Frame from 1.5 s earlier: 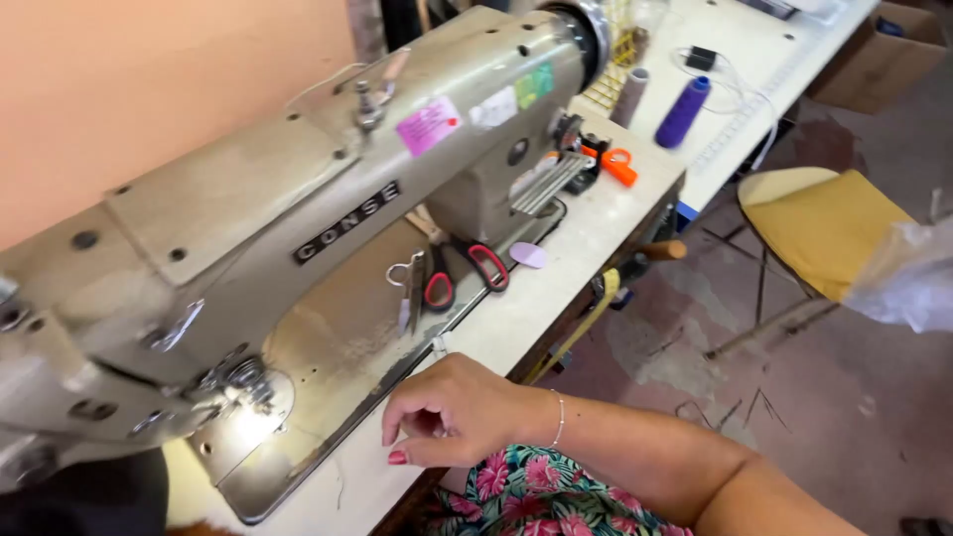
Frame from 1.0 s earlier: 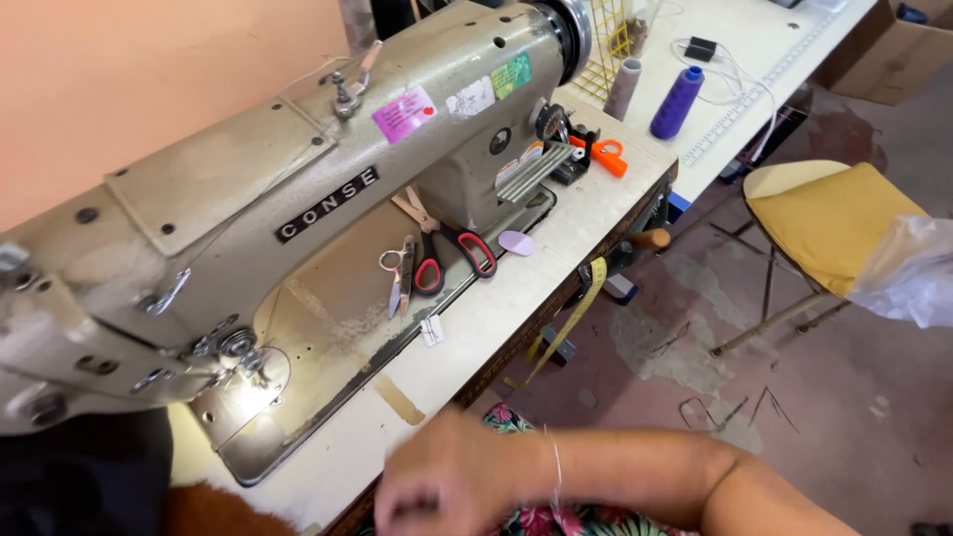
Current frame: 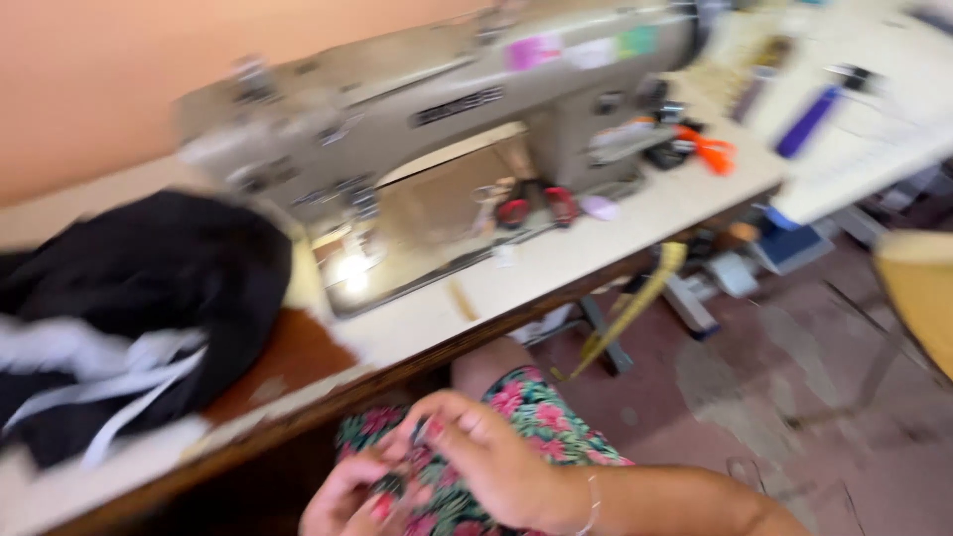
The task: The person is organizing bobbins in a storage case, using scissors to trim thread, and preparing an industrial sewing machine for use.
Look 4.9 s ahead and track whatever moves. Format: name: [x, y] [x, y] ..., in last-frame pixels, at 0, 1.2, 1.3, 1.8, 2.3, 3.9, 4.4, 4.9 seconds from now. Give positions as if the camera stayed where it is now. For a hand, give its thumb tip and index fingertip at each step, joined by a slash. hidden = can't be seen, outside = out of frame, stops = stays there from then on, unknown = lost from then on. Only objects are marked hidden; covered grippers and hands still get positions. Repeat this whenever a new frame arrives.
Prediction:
small metal bobbin case: [418, 433] hidden hidden hidden hidden [379, 482] hidden hidden

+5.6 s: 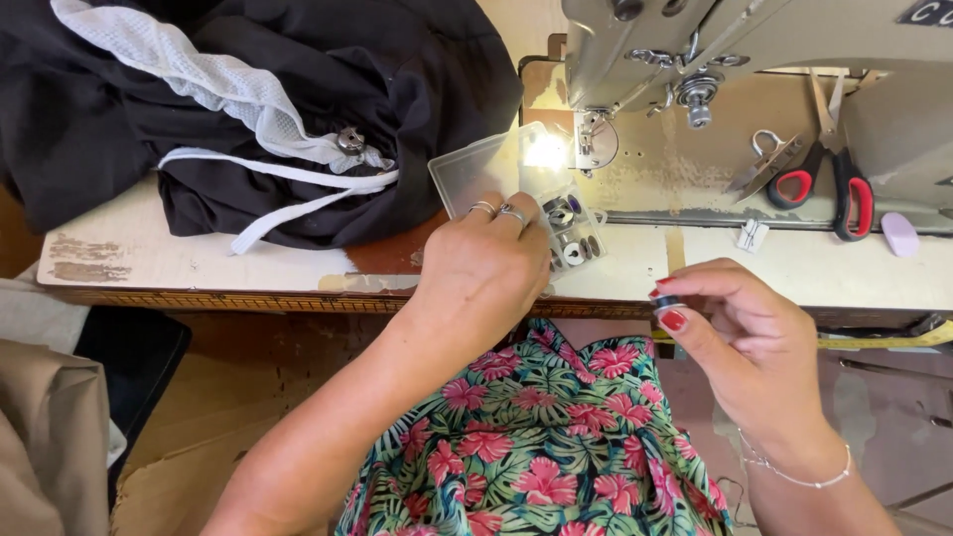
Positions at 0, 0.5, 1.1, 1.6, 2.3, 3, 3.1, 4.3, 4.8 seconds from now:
small metal bobbin case: [666, 301] [574, 240] [561, 234] [545, 241] [537, 247] [555, 238] [559, 239] [582, 267] [577, 286]
metal bobbin with dark thread: hidden hidden hidden [485, 262] [502, 258] [548, 243] hidden hidden hidden
left hand: [526, 240]/[522, 248] [534, 249]/[532, 241] [506, 254]/[518, 259] [479, 258]/[456, 252] [495, 262]/[467, 245] [547, 252]/[523, 230] [548, 254]/[534, 251] [571, 276]/[586, 260] [572, 286]/[580, 278]
right hand: [665, 312]/[663, 290] [584, 245]/[576, 224] [572, 237]/[569, 218] [560, 233]/[554, 227] [548, 238]/[538, 235] [561, 237]/[549, 222] [566, 239]/[556, 222] [592, 276]/[593, 273] [617, 267]/[619, 266]

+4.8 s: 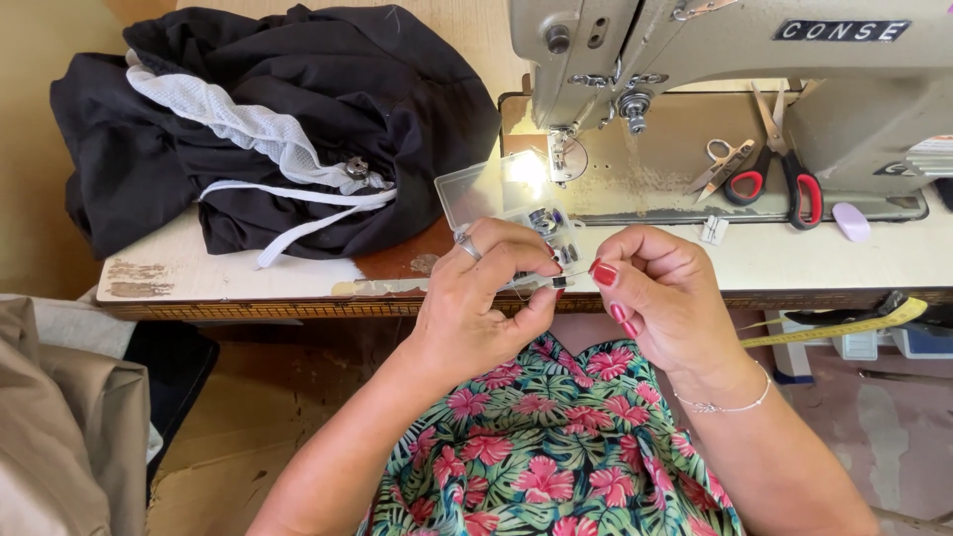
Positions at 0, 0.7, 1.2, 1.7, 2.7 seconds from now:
small metal bobbin case: [555, 278] [590, 154] [588, 151] [607, 125] [609, 126]
left hand: [553, 280]/[557, 271] [590, 151]/[585, 159] [592, 134]/[586, 148] [549, 112]/[604, 121] [569, 117]/[602, 120]
right hand: [596, 268]/[599, 269] [604, 168]/[606, 177] [602, 158]/[602, 163] [625, 178]/[629, 186] [612, 157]/[615, 164]

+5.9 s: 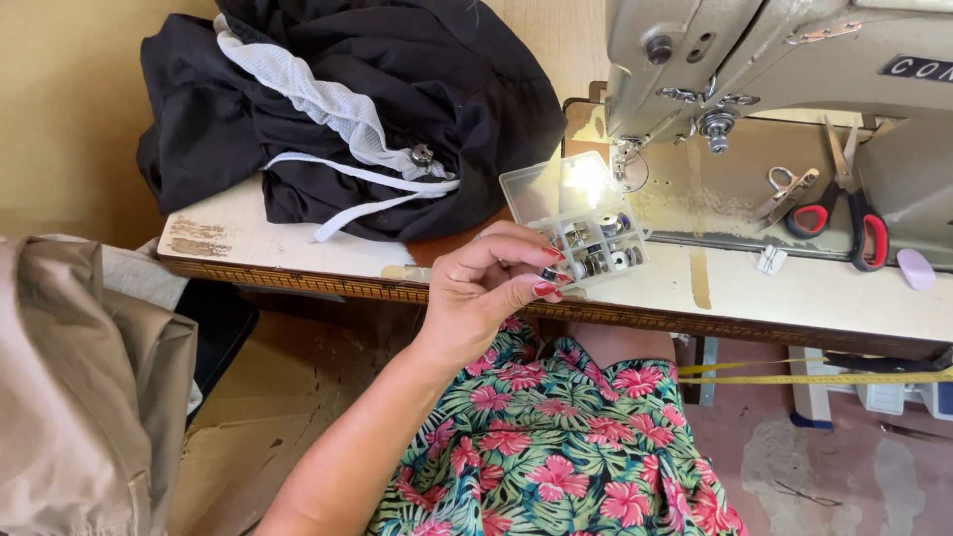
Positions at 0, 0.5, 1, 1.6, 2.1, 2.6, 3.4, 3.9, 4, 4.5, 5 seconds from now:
orange thread snips: hidden hidden hidden [644, 332] [641, 335] [632, 348] [656, 316] [680, 312] [711, 343] [637, 327] [633, 337]
small metal bobbin case: [552, 275] [563, 276] [555, 278] [588, 314] [580, 319] [578, 329] [578, 301] [583, 296] [566, 289] [576, 300] [580, 314]
left hand: [544, 280]/[545, 257] [555, 280]/[556, 259] [550, 283]/[551, 264] [576, 316]/[579, 270] [572, 324]/[564, 281] [565, 334]/[538, 308] [584, 300]/[582, 281] [580, 296]/[578, 286] [568, 281]/[567, 281] [564, 306]/[549, 267] [570, 318]/[559, 281]

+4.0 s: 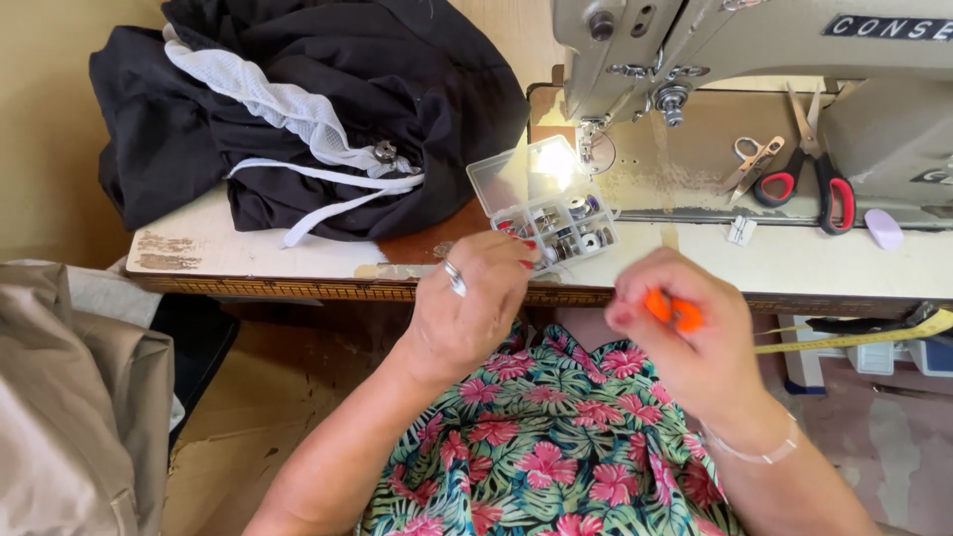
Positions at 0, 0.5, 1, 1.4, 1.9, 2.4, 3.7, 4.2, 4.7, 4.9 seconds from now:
orange thread snips: [673, 311] [600, 301] [599, 311] [591, 314] [646, 304] [664, 299] [663, 316] [698, 314] [710, 297] [716, 306]
small metal bobbin case: [533, 270] [541, 280] [547, 294] [550, 298] [559, 299] [559, 294] [663, 328] [657, 325] [660, 313] [656, 322]
left hand: [535, 262]/[532, 261] [530, 287]/[512, 248] [537, 298]/[524, 262] [545, 302]/[525, 280] [559, 297]/[549, 281] [560, 292]/[565, 286] outside unknown
right hand: [600, 304]/[619, 314] [586, 309]/[565, 283] [580, 324]/[570, 300] [579, 315]/[564, 305] [594, 327]/[612, 284] [594, 312]/[611, 315] [698, 292]/[680, 288] [709, 307]/[708, 306] [712, 282]/[705, 285] [713, 299]/[709, 303]

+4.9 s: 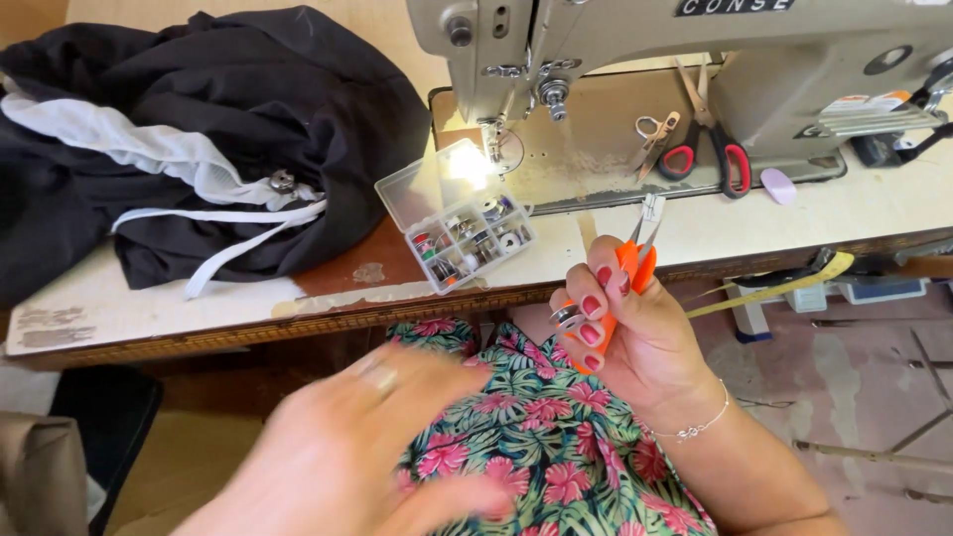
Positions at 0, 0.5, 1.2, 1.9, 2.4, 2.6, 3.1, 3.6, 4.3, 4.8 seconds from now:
orange thread snips: [618, 292] [635, 292] [583, 324] [579, 327] [621, 391] [608, 344] [623, 294] [679, 301] [769, 386] [850, 351]
small metal bobbin case: [567, 316] [542, 323] [518, 320] [519, 321] [506, 308] [513, 320] [510, 316] [499, 394] [487, 488] [468, 329]
left hand: [481, 492]/[466, 366] [551, 342]/[545, 314] [514, 319]/[521, 298] [519, 322]/[522, 302] [505, 313]/[510, 294] [509, 314]/[522, 303] [511, 310]/[513, 298] [538, 300]/[560, 285] [498, 466]/[492, 487] [480, 334]/[488, 331]
right hand: [613, 286]/[613, 290] [599, 298]/[604, 299] [581, 336]/[546, 307] [564, 335]/[545, 308] [610, 391]/[604, 380] [564, 399]/[586, 332] [570, 292]/[581, 295] [646, 315]/[648, 322] [749, 411]/[733, 414] [829, 340]/[817, 342]

